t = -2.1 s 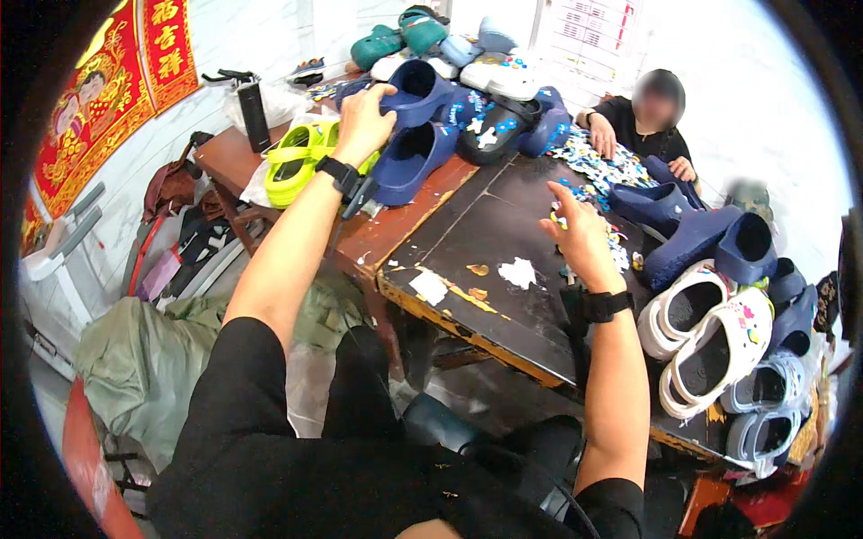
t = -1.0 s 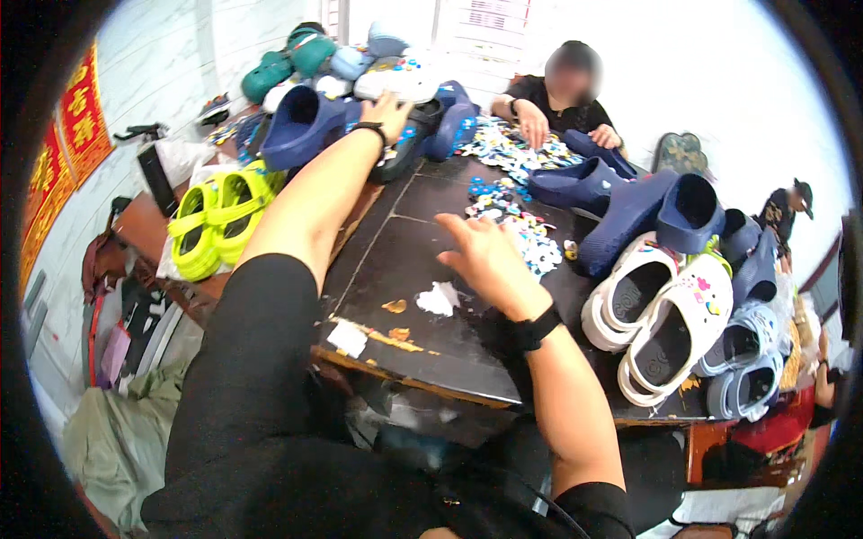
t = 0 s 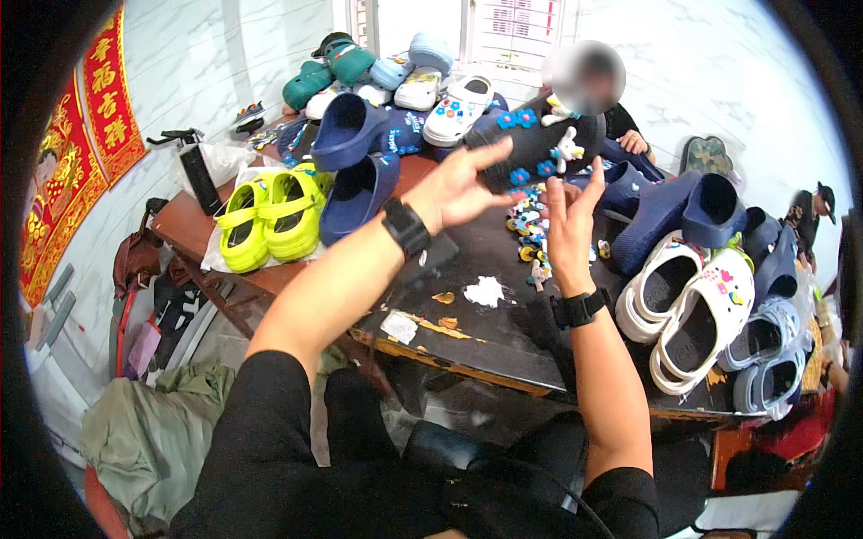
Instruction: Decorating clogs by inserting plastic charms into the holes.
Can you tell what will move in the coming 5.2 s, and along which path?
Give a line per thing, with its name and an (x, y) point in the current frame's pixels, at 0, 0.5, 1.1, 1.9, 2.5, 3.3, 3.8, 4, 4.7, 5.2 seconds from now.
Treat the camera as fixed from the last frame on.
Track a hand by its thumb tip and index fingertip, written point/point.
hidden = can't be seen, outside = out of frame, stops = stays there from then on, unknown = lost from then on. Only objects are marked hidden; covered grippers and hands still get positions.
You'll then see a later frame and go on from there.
black clog: (537, 146) (504, 182) (484, 177) (503, 180) (491, 174) (494, 179) (490, 174) (494, 174) (466, 152) (476, 174)
white rabbit charm: (568, 146) (570, 159) (519, 135) (537, 132) (527, 120) (546, 134) (526, 122) (521, 118) (499, 103) (561, 187)
blue flower charm: (546, 168) (535, 178) (521, 191) (532, 215) (541, 196) hidden hidden hidden hidden hidden
blue flower charm: (519, 175) (511, 187) (501, 202) (523, 228) (510, 196) hidden hidden hidden hidden hidden
blue flower charm: (527, 119) (536, 169) (492, 146) (512, 153) (499, 137) (519, 147) (497, 145) (492, 143) (471, 124) (529, 188)
blue flower charm: (507, 120) (517, 171) (476, 150) (496, 160) (482, 142) (504, 151) (482, 153) (477, 152) (454, 133) (516, 188)
left hand: (504, 140)/(519, 135) (524, 233)/(526, 186) (480, 181)/(497, 173) (518, 238)/(525, 191) (495, 212)/(509, 175) (513, 228)/(522, 202) (499, 201)/(512, 186) (465, 165)/(503, 168) (457, 159)/(468, 146) (510, 222)/(517, 185)
right hand: (551, 181)/(596, 162) (554, 183)/(585, 183) (561, 200)/(571, 175) (546, 188)/(553, 202) (548, 195)/(549, 187) (524, 193)/(526, 216) (519, 199)/(520, 209) (517, 200)/(518, 207) (560, 205)/(566, 201) (566, 181)/(577, 189)

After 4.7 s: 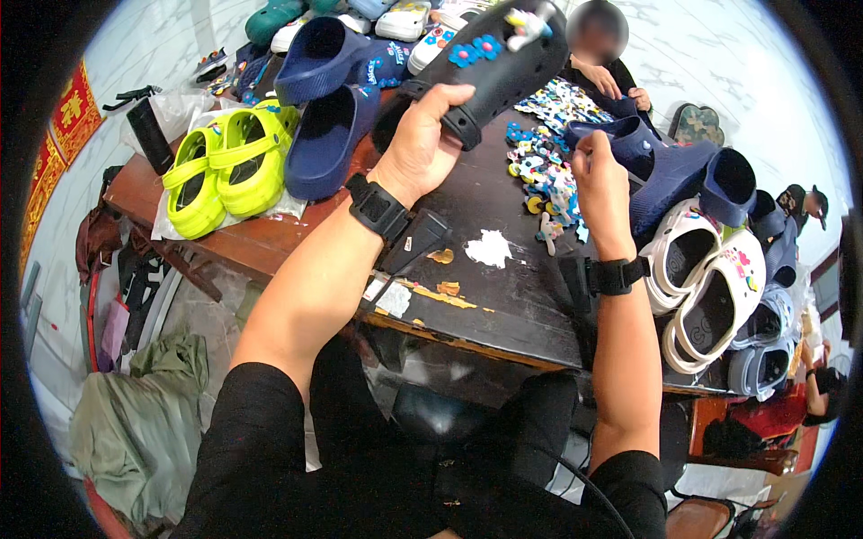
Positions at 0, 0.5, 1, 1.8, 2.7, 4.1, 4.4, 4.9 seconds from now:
black clog: (483, 78) (490, 107) (501, 120) (479, 105) (513, 116) (505, 116) (504, 114) (512, 114)
white rabbit charm: (527, 27) (577, 134) (597, 128) hidden hidden hidden hidden hidden
blue flower charm: (487, 47) (552, 130) (552, 137) (523, 102) hidden hidden hidden hidden
blue flower charm: (464, 55) (537, 129) (533, 138) (505, 100) (542, 134) hidden hidden (565, 149)
left hand: (466, 87)/(478, 73) (529, 169)/(535, 125) (514, 190)/(519, 146) (491, 136)/(490, 103) (522, 176)/(539, 147) (537, 185)/(548, 141) stops
right hand: (576, 153)/(583, 149) (589, 128)/(594, 138) (579, 135)/(602, 114) (569, 176)/(581, 168) (562, 133)/(561, 141) (559, 141)/(561, 156) (558, 139)/(557, 154) (571, 133)/(563, 148)

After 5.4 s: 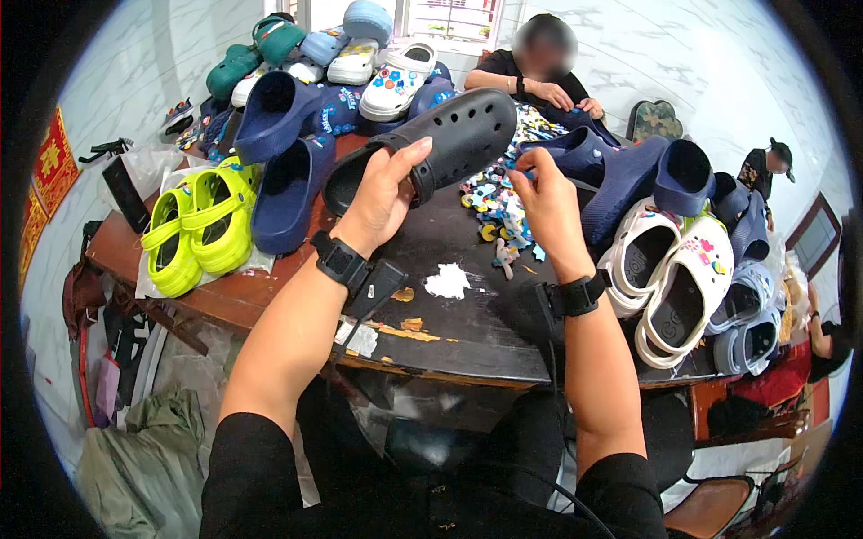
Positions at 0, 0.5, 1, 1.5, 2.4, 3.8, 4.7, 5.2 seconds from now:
black clog: (434, 146) (420, 138) (405, 154) (406, 165) (420, 167) (443, 180) (449, 171) (452, 169)
white rabbit charm: hidden hidden hidden hidden (549, 179) (532, 140) (543, 135) (546, 131)
blue flower charm: (525, 182) (539, 186) (536, 169) hidden hidden hidden hidden hidden
left hand: (424, 142)/(444, 133) (431, 141)/(440, 122) (429, 139)/(441, 124) (438, 148)/(447, 126) (447, 164)/(459, 143) (497, 235)/(494, 171) (498, 233)/(493, 184) (494, 239)/(493, 184)
right hand: (513, 173)/(525, 166) (535, 191)/(530, 178) (538, 179)/(531, 162) (530, 195)/(547, 189) (553, 180)/(553, 177) (530, 159)/(537, 143) (541, 154)/(546, 144) (540, 151)/(546, 143)

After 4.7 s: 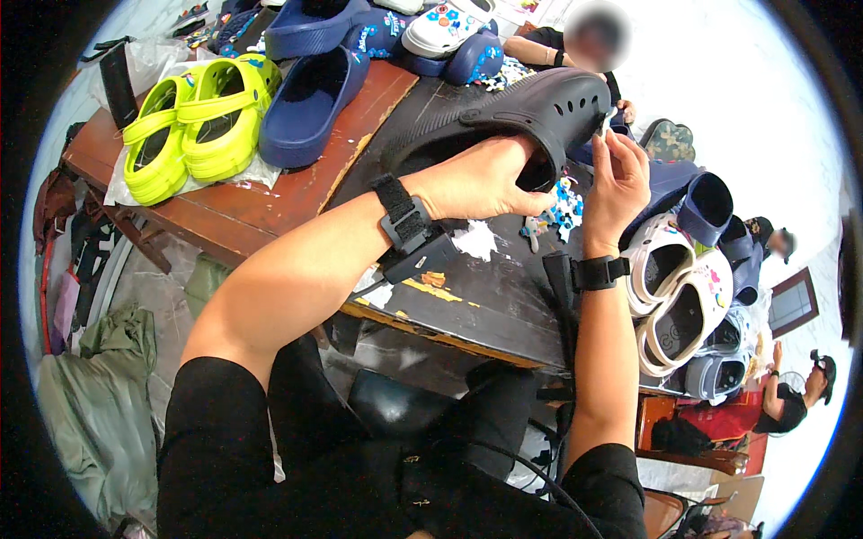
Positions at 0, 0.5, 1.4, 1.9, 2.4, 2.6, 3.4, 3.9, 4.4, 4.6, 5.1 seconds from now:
black clog: (512, 124) (514, 124) (510, 112) (534, 113) (543, 130) (546, 129) (517, 133) (520, 132) (489, 104) (484, 104) (481, 101)
white rabbit charm: (607, 123) (611, 120) (607, 109) (631, 125) (637, 149) (633, 149) (596, 139) (600, 140) (567, 88) (559, 90) (557, 83)
left hand: (550, 204)/(549, 152) (540, 208)/(549, 152) (538, 192)/(547, 147) (539, 197)/(568, 160) (532, 205)/(566, 173) (528, 201)/(562, 170) (532, 146)/(553, 122) (525, 160)/(549, 130) (502, 102)/(517, 92) (501, 99)/(513, 95) (501, 80)/(517, 84)
right hand: (599, 139)/(606, 132) (599, 137)/(606, 131) (588, 141)/(600, 111) (629, 136)/(635, 133) (635, 153)/(657, 116) (634, 149)/(651, 121) (623, 131)/(615, 110) (616, 131)/(623, 109) (588, 161)/(593, 156) (572, 177)/(575, 171) (562, 216)/(567, 206)

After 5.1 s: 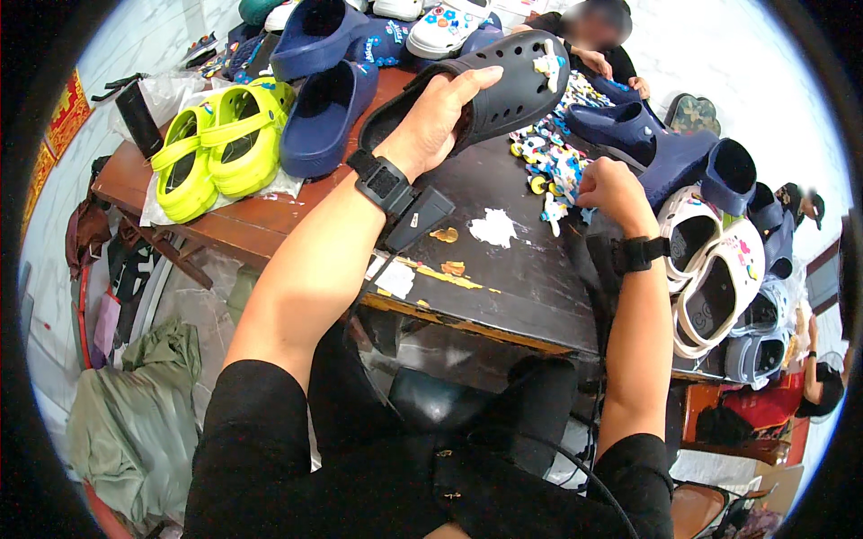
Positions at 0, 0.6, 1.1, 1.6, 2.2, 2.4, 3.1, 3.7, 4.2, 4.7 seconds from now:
black clog: (479, 94) (478, 100) (486, 95) (486, 106) (491, 107) (488, 99) (488, 94) (494, 96) (499, 97) (504, 105)
white rabbit charm: (549, 65) (553, 71) (565, 90) (568, 131) hidden hidden hidden hidden hidden hidden
left hand: (492, 71)/(512, 72) (497, 75)/(513, 77) (509, 108)/(518, 86) (517, 149)/(533, 113) (523, 157)/(538, 117) (520, 161)/(538, 116) (520, 167)/(534, 112) (514, 171)/(533, 122) (516, 174)/(538, 117) (528, 165)/(546, 94)
right hand: (584, 200)/(588, 189) (584, 151)/(588, 149) (589, 122)/(594, 118) (579, 124)/(585, 114) (576, 125)/(587, 117) (574, 127)/(587, 120) (585, 129)/(595, 121) (588, 124)/(623, 102) (584, 121)/(620, 90) (593, 116)/(611, 95)

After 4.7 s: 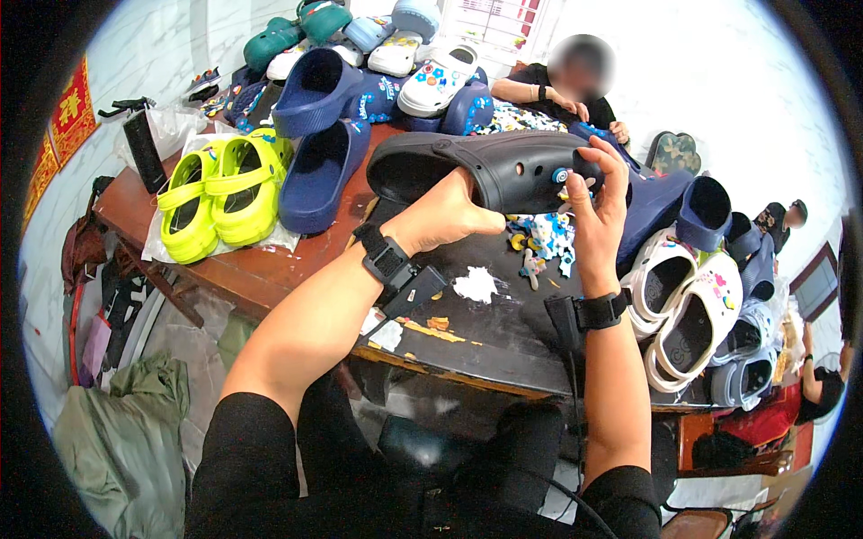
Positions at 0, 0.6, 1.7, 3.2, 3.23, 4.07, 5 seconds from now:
round blue charm: (560, 175) hidden (552, 168) (556, 175) (557, 175) (560, 179) (561, 194)
right hand: (567, 176)/(585, 154) (554, 180)/(578, 151) (556, 185)/(573, 173) (561, 183)/(569, 168) (561, 182)/(570, 169) (563, 184)/(575, 174) (559, 197)/(589, 141)

